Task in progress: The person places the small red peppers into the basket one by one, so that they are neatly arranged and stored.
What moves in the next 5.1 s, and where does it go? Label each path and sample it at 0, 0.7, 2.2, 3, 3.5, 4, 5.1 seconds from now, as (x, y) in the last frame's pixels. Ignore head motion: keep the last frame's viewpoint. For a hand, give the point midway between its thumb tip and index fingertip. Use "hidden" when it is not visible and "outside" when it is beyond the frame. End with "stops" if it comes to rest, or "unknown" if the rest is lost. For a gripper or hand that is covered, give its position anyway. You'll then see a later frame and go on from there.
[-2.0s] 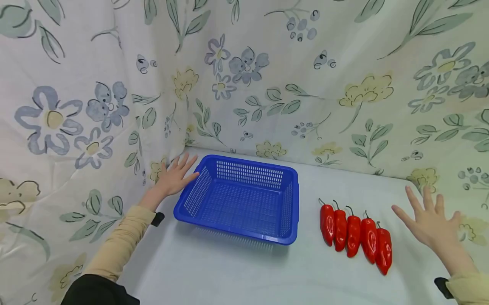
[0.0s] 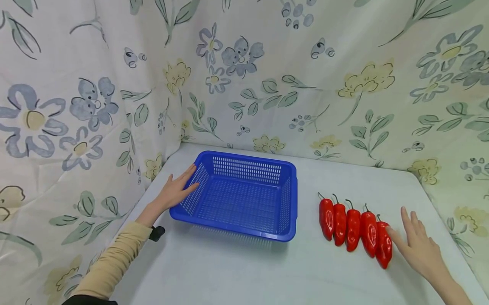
red pepper: (384, 244) (384, 244) (384, 241) (393, 242) (394, 232) (384, 219) (309, 185)
right hand: (399, 220) (394, 228) (393, 239) (404, 240) (406, 229) (396, 215) (315, 180)

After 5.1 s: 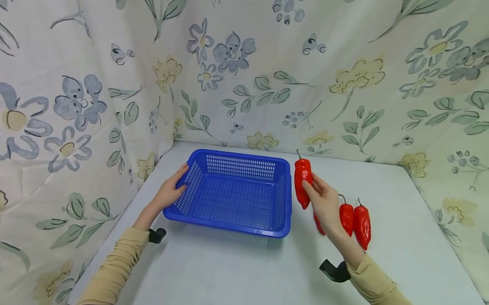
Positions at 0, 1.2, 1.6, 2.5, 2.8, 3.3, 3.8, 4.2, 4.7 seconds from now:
red pepper: (303, 181) (222, 178) (218, 182) (210, 191) (210, 191) (203, 201) stops
right hand: (309, 177) (226, 174) (220, 179) (210, 189) (211, 189) (211, 189) (212, 187) (217, 186) (225, 187)

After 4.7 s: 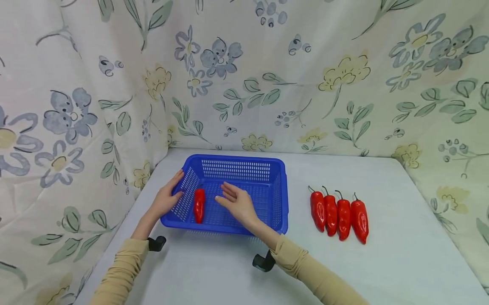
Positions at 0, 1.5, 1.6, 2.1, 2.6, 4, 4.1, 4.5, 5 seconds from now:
right hand: (219, 190) (303, 192) (311, 192) (350, 196) (370, 201) (364, 216) (364, 216) (365, 216) (369, 211)

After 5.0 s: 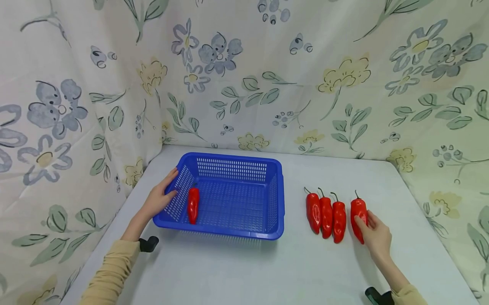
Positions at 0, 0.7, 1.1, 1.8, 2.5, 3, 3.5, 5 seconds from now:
red pepper: (358, 219) (358, 207) (352, 197) (331, 183) (292, 176) (266, 175) (242, 179) (206, 194)
right hand: (365, 214) (366, 202) (361, 192) (339, 178) (297, 170) (270, 170) (244, 173) (205, 191)

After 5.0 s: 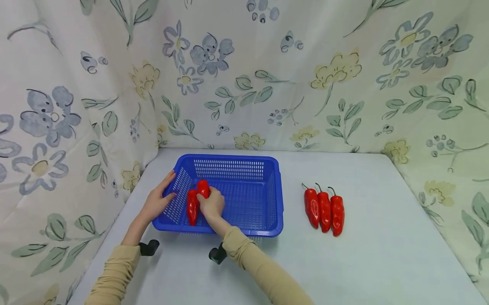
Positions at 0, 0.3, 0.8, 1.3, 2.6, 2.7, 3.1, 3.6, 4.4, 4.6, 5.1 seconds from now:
red pepper: (203, 194) (201, 196) (200, 204) (203, 206) stops
right hand: (202, 192) (200, 195) (200, 202) (202, 203) (205, 189) (204, 189) (205, 188) (213, 186) (243, 184) (249, 185) (266, 184)

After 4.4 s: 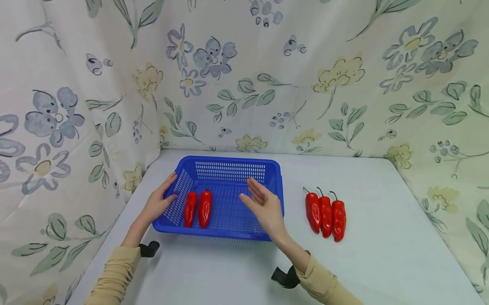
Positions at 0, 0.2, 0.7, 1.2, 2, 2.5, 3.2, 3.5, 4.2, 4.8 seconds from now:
right hand: (244, 187) (250, 188) (267, 187) (295, 186) (343, 192) (351, 205) (344, 213) (342, 213) (343, 213) (347, 205)

